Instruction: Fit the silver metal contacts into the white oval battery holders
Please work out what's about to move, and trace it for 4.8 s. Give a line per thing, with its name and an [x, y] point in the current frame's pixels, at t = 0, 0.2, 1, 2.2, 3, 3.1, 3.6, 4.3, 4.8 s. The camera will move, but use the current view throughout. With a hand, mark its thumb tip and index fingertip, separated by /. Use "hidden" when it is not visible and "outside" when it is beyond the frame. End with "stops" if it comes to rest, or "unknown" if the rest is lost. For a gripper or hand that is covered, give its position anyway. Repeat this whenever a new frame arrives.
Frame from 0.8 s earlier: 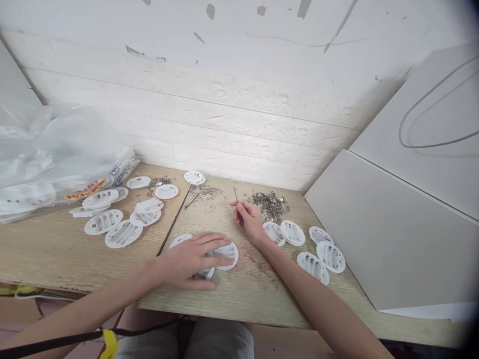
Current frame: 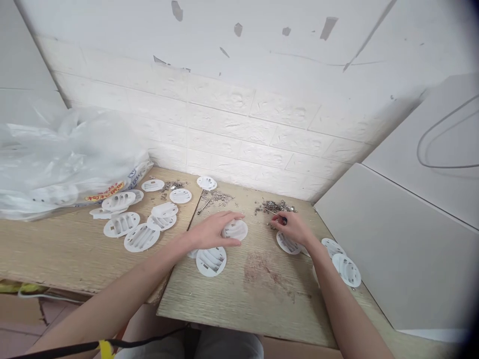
white oval battery holder: [235, 230] [232, 220] [224, 211] [228, 216] [229, 217] [229, 219] stops
small blue-handled screwdriver: [278, 221] [277, 221] [249, 204] [242, 210] [242, 207] [243, 207] [240, 212] [240, 221] [246, 209]
left hand: [240, 244]/[245, 218] [239, 233]/[239, 204] [231, 224]/[229, 196] [232, 214]/[232, 217] stops
right hand: [273, 221]/[272, 222] [271, 223]/[271, 226] [240, 214]/[241, 213] [237, 219]/[233, 217] [238, 218]/[235, 214] [238, 218]/[236, 214] [237, 219]/[234, 217] [233, 224]/[233, 222] [240, 218]/[240, 215]

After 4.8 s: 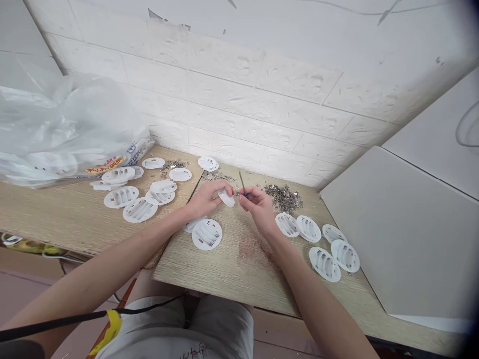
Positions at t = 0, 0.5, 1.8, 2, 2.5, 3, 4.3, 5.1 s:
white oval battery holder: [226, 198] [226, 201] [227, 199] [230, 204] [228, 206] [228, 205] [227, 206] [225, 184]
small blue-handled screwdriver: [244, 187] [237, 196] [242, 189] [243, 193] [241, 190] [241, 191] [238, 196] [243, 194]
left hand: [229, 196]/[231, 198] [231, 198]/[233, 200] [232, 195]/[235, 192] [236, 198]/[239, 194] [236, 197]/[235, 198] [237, 198]/[235, 198] [233, 200]/[235, 194] [227, 176]/[229, 180]
right hand: [237, 196]/[238, 194] [232, 201]/[232, 198] [239, 195]/[238, 194] [239, 196]/[238, 195] [234, 199]/[237, 199] [236, 196]/[236, 196] [233, 199]/[235, 200] [245, 194]/[244, 204]

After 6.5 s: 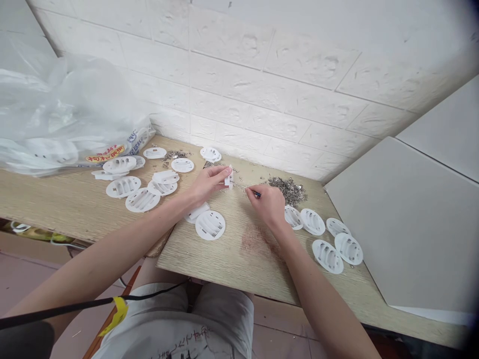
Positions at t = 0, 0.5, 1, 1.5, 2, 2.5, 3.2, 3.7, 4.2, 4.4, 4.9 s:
white oval battery holder: [228, 177] [229, 180] [229, 181] [229, 181] [231, 182] [232, 177] [233, 190] [235, 194] [235, 178] [230, 179] [232, 179]
left hand: [233, 169]/[236, 174] [235, 172]/[236, 175] [234, 171]/[236, 174] [236, 172]/[236, 173] [238, 176]/[237, 174] [234, 168]/[236, 173] [237, 184]/[229, 180] [241, 188]/[237, 184] [234, 171]/[230, 168] [230, 166]/[227, 170] [230, 172]/[226, 163]
right hand: [249, 189]/[248, 197] [249, 189]/[248, 199] [249, 189]/[248, 198] [248, 189]/[248, 199] [248, 190]/[247, 200] [248, 184]/[245, 189] [241, 186]/[245, 186] [242, 187]/[244, 187] [239, 188]/[243, 191] [233, 196]/[235, 196] [235, 192]/[239, 192]

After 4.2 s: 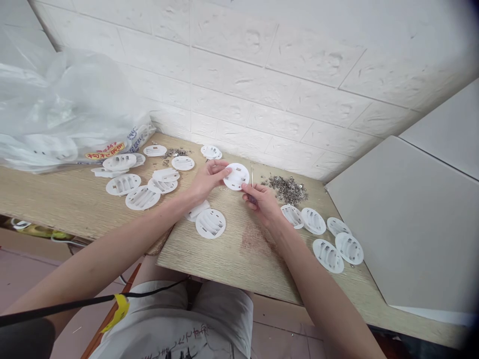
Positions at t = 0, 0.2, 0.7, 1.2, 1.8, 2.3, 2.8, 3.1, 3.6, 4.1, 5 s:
white oval battery holder: [237, 177] [231, 178] [233, 178] [237, 189] [238, 190] [235, 202] [237, 210] stops
small blue-handled screwdriver: [252, 186] [245, 195] [247, 188] [254, 178] [249, 199] [246, 191] [246, 190] [246, 190] [240, 201] [250, 188] [242, 175]
left hand: [235, 169]/[231, 166] [231, 164]/[228, 168] [231, 170]/[227, 161] [239, 187]/[240, 180] [241, 189]/[241, 188] [236, 192]/[235, 193] [236, 203]/[230, 208] [237, 202]/[229, 207] [235, 206]/[232, 204] [237, 202]/[232, 205] [232, 200]/[228, 203]
right hand: [241, 186]/[244, 190] [234, 195]/[236, 194] [236, 191]/[240, 191] [246, 184]/[246, 184] [248, 188]/[245, 188] [241, 195]/[243, 194] [242, 205]/[242, 207] [242, 205]/[243, 206] [239, 207]/[243, 204] [247, 189]/[247, 198] [231, 173]/[231, 173]

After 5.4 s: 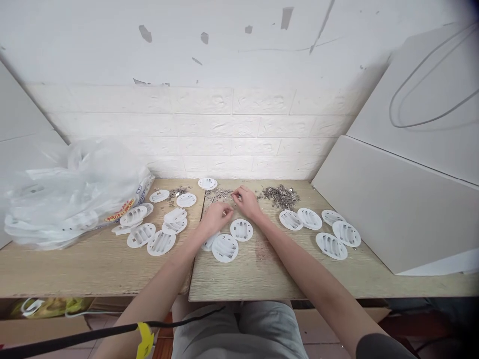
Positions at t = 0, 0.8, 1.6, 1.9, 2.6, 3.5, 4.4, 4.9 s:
white oval battery holder: [241, 230] [241, 230] [241, 230] [241, 230] [241, 230] [238, 220] [238, 211] [238, 208]
small blue-handled screwdriver: [235, 193] [239, 198] [238, 195] [238, 195] [240, 198] [238, 208] [239, 200] [239, 197]
left hand: [233, 212]/[234, 213] [232, 205]/[230, 204] [234, 203]/[232, 204] [235, 205]/[233, 207] [241, 223]/[235, 214] [236, 222]/[235, 215] [237, 210]/[234, 196] [240, 212]/[237, 200]
right hand: [233, 196]/[232, 197] [231, 202]/[233, 207] [233, 199]/[234, 206] [232, 202]/[236, 208] [236, 206]/[239, 211] [237, 210]/[238, 212] [237, 202]/[239, 205] [236, 201]/[239, 205]

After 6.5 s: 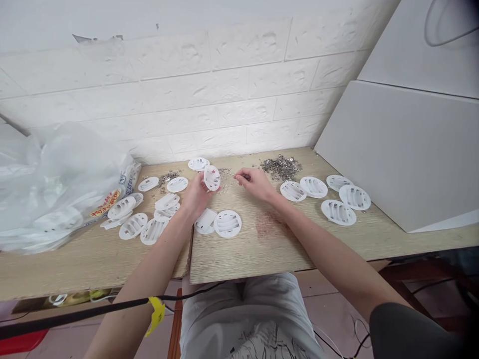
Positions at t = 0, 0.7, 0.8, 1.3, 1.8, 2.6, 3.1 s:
small blue-handled screwdriver: [237, 176] [235, 178] [235, 179] [235, 178] [231, 180] [229, 183] [234, 176]
left hand: [208, 172]/[213, 172] [206, 172]/[209, 171] [205, 171]/[209, 171] [207, 171]/[212, 171] [213, 172]/[218, 177] [218, 176]/[222, 181] [215, 170]/[220, 171]

